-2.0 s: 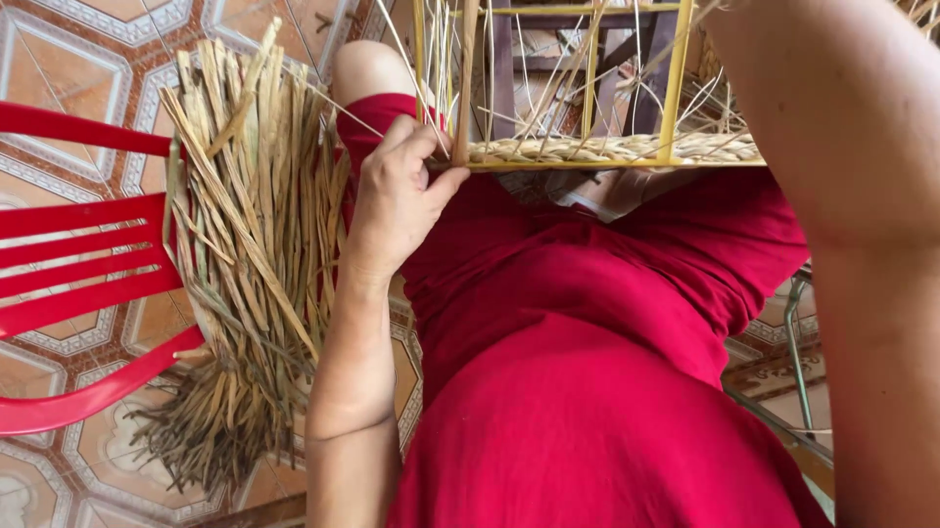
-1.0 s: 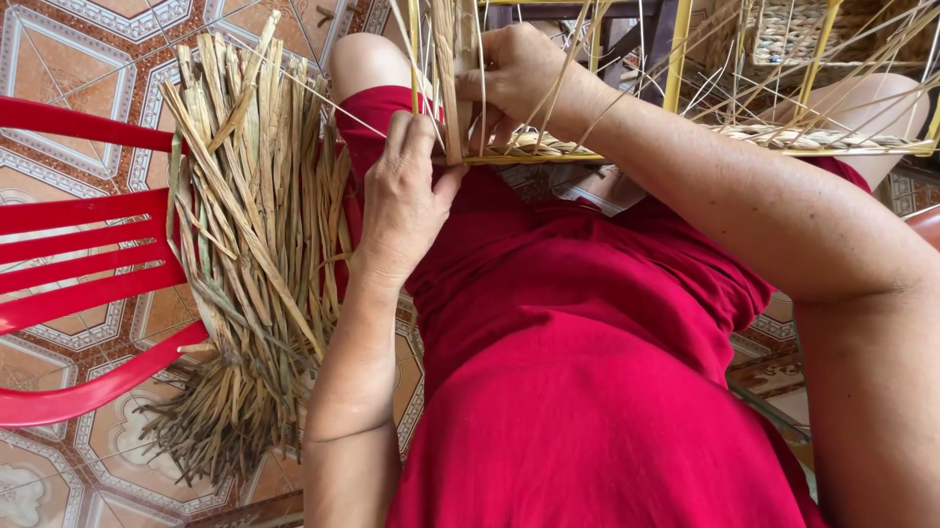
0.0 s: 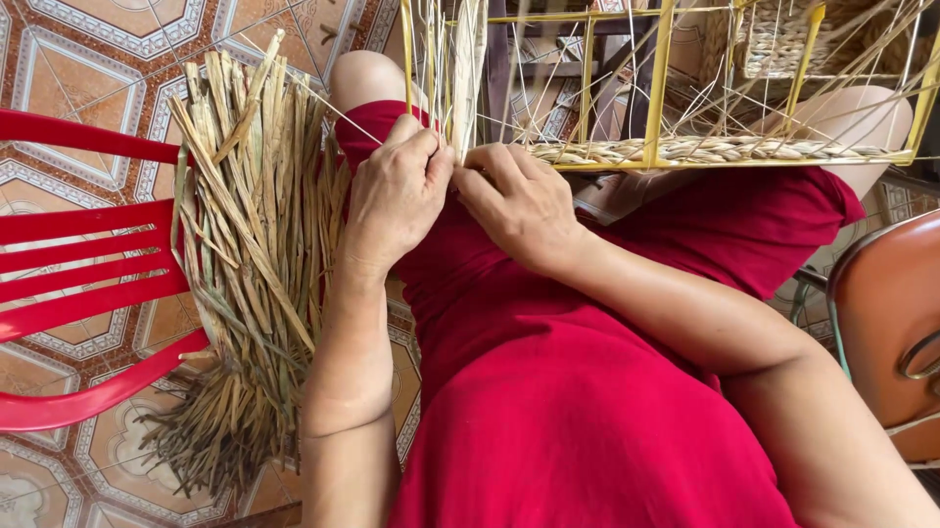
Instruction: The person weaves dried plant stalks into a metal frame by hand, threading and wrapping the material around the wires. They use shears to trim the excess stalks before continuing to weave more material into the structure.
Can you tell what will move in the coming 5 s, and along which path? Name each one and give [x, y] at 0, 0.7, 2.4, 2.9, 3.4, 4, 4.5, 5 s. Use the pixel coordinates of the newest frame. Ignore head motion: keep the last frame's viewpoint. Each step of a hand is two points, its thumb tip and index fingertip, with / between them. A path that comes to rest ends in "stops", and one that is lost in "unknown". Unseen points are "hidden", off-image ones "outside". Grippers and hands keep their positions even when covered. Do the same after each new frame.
yellow metal basket frame: [661, 73] [663, 71] [677, 53] [677, 56] [658, 66] [643, 82] [649, 82] [653, 82]
flat dried plant stalk: [468, 51] [505, 338] outside outside [471, 29] [464, 41] [486, 78] [482, 77]
left hand: [448, 144]/[433, 161] [457, 151]/[440, 154] [471, 140]/[458, 138] [457, 123]/[445, 122] [467, 128]/[473, 127] [476, 179]/[466, 153] [475, 181]/[451, 153] [477, 178]/[450, 147]
right hand: [470, 192]/[455, 170] [517, 271]/[471, 268] outside [500, 66]/[481, 66] [482, 23]/[455, 12] [484, 6]/[488, 34] [480, 21]/[486, 45] [478, 23]/[479, 46]

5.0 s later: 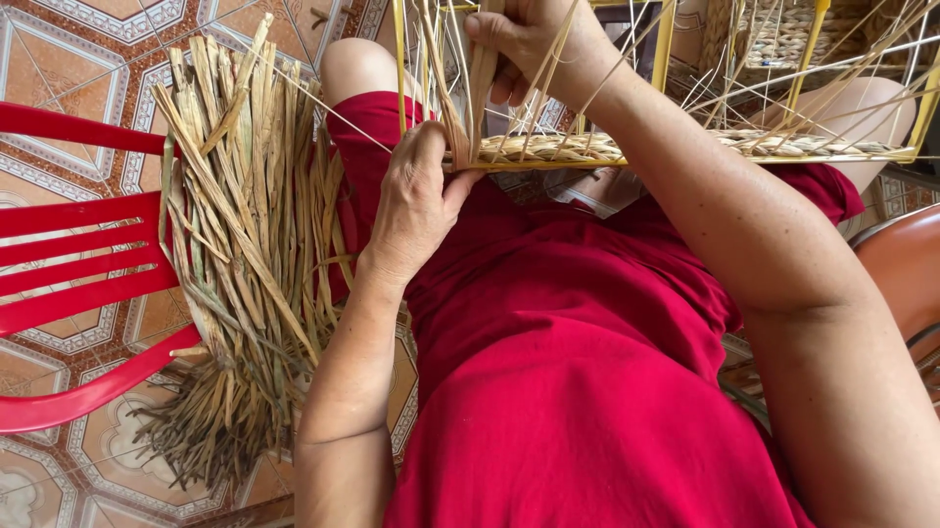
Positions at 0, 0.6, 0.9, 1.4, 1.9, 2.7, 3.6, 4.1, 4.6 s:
yellow metal basket frame: [658, 70] [658, 72] [663, 69] [652, 66] [655, 65] [649, 59] [664, 59] [655, 48] [652, 69]
flat dried plant stalk: [482, 66] [484, 67] [485, 68] [471, 35] [483, 55] [542, 345] [474, 46] [475, 19] [476, 45]
left hand: [478, 171]/[449, 139] [478, 170]/[449, 129] [472, 171]/[445, 133] [459, 146]/[439, 100] [454, 139]/[419, 70] [458, 136]/[438, 80] [486, 156]/[476, 148] [470, 124]/[468, 140] [488, 175]/[476, 152]
right hand: [477, 9]/[479, 34] [477, 14]/[481, 41] [472, 28]/[476, 53] [620, 63]/[616, 18] [480, 187]/[476, 176] [497, 296]/[482, 275] [523, 52]/[522, 43] outside unknown

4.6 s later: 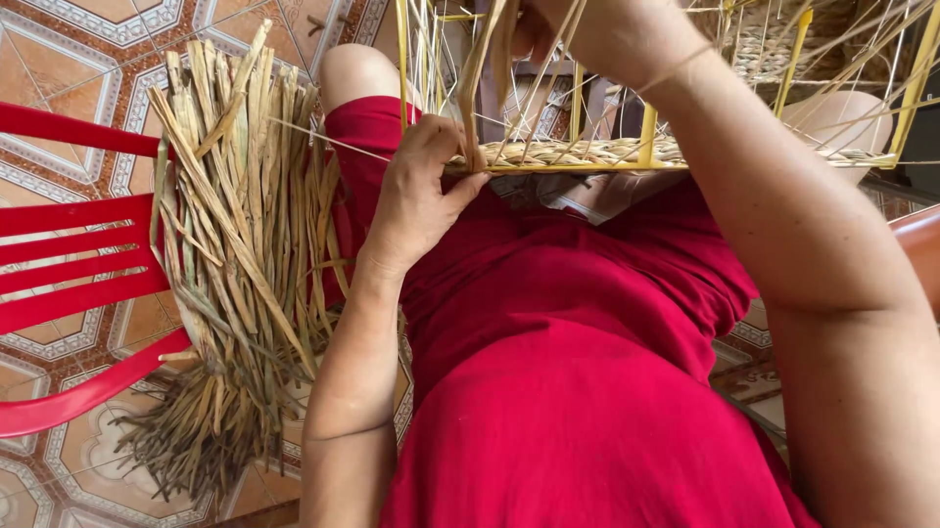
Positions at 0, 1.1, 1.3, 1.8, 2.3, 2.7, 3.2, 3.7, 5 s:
flat dried plant stalk: [479, 51] [462, 77] [487, 69] [492, 63] [471, 322] [462, 306] [635, 359] [544, 102] [496, 54]
left hand: [488, 180]/[477, 157] [479, 171]/[468, 157] [479, 164]/[467, 159] [477, 156]/[468, 155] [481, 156]/[466, 154] [479, 154]/[463, 151] [482, 157]/[478, 159] [492, 171]/[479, 165] [491, 172]/[483, 166]

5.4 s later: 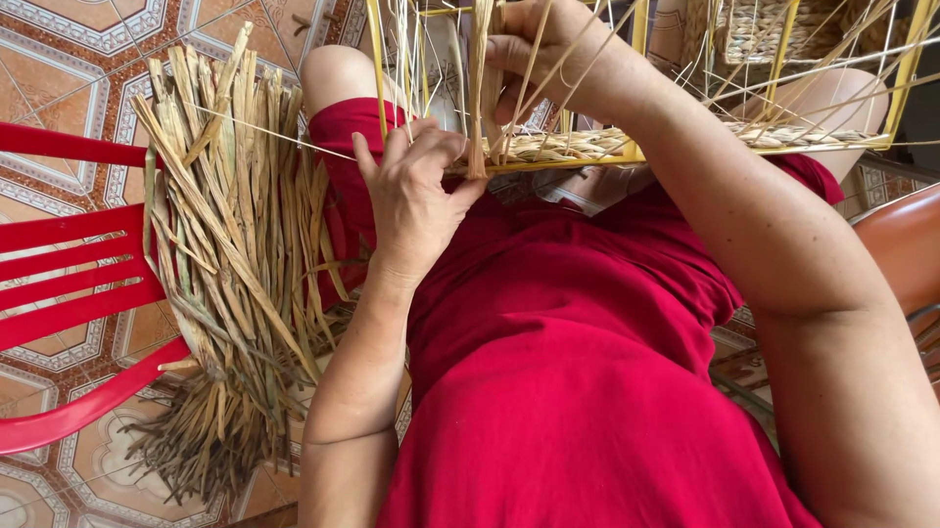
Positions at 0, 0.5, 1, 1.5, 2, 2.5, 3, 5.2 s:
flat dried plant stalk: [479, 44] [478, 48] [478, 47] [479, 42] [502, 36] [524, 51] [518, 314] [483, 30]
left hand: [483, 182]/[465, 152] [483, 185]/[464, 154] [480, 185]/[462, 147] [481, 183]/[463, 147] [469, 163]/[460, 153] [461, 146]/[453, 155] [468, 143]/[456, 156] [490, 179]/[469, 154]
right hand: [481, 46]/[474, 66] [480, 57]/[472, 74] [482, 54]/[474, 74] [481, 90]/[479, 87] [535, 113]/[542, 103] [486, 187]/[477, 172] [547, 292]/[516, 290] unknown

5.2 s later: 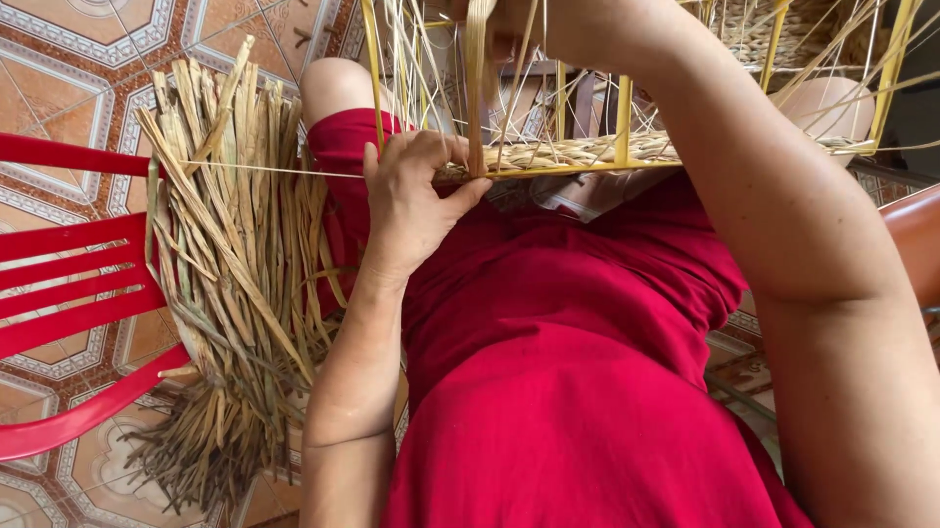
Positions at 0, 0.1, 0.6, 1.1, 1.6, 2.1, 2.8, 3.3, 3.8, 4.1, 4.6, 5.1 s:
flat dried plant stalk: [477, 44] [479, 46] [480, 67] [477, 98] [481, 111] [539, 305] [664, 250] [501, 48] [503, 55] [516, 73] [504, 73] [501, 71]
left hand: [487, 188]/[466, 163] [489, 186]/[468, 162] [482, 186]/[454, 156] [483, 174]/[464, 165] [479, 165]/[458, 166] [484, 165]/[462, 170] [496, 213]/[472, 184] [494, 129]/[479, 134] [485, 171]/[481, 140] [504, 184]/[493, 156] [499, 183]/[480, 142] [483, 162]/[467, 138]

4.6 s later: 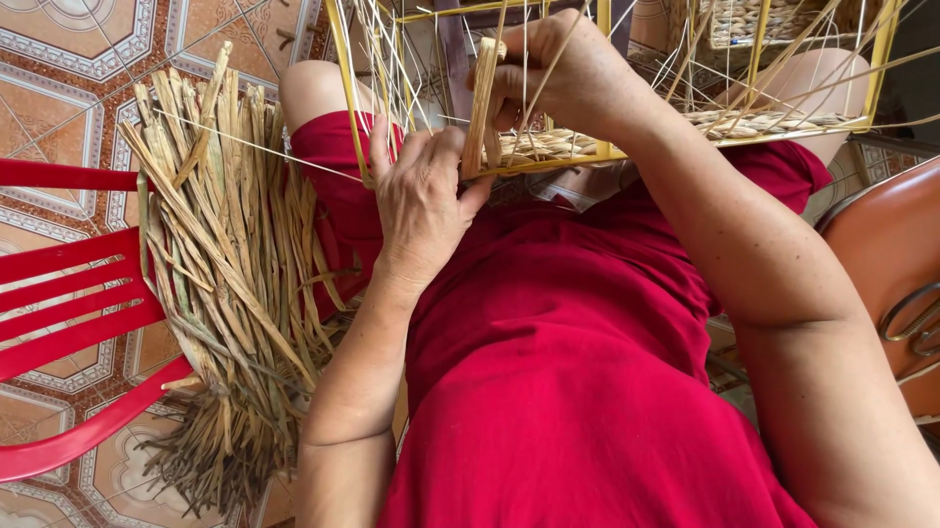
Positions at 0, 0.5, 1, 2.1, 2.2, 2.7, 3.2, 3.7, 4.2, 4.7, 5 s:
flat dried plant stalk: [486, 66] [482, 64] [490, 109] [531, 312] [531, 312] [468, 27] [469, 42] [494, 77] [487, 107] [492, 108] [527, 270]
left hand: [488, 178]/[466, 137] [469, 158]/[451, 134] [465, 142]/[451, 115] [474, 138]/[480, 153] [474, 138]/[480, 154] [478, 133]/[462, 148] [498, 171]/[480, 141] [498, 172]/[469, 144] [495, 165]/[472, 152] [490, 151]/[474, 152] [493, 157]/[471, 161]
right hand: [481, 73]/[482, 88] [512, 117]/[506, 108] [495, 214]/[493, 204] [531, 309]/[519, 289] [527, 310]/[515, 289] outside [488, 2]/outside [496, 74]/[497, 84] [492, 120]/[504, 121] [504, 216]/[496, 202] [538, 274]/[535, 273]

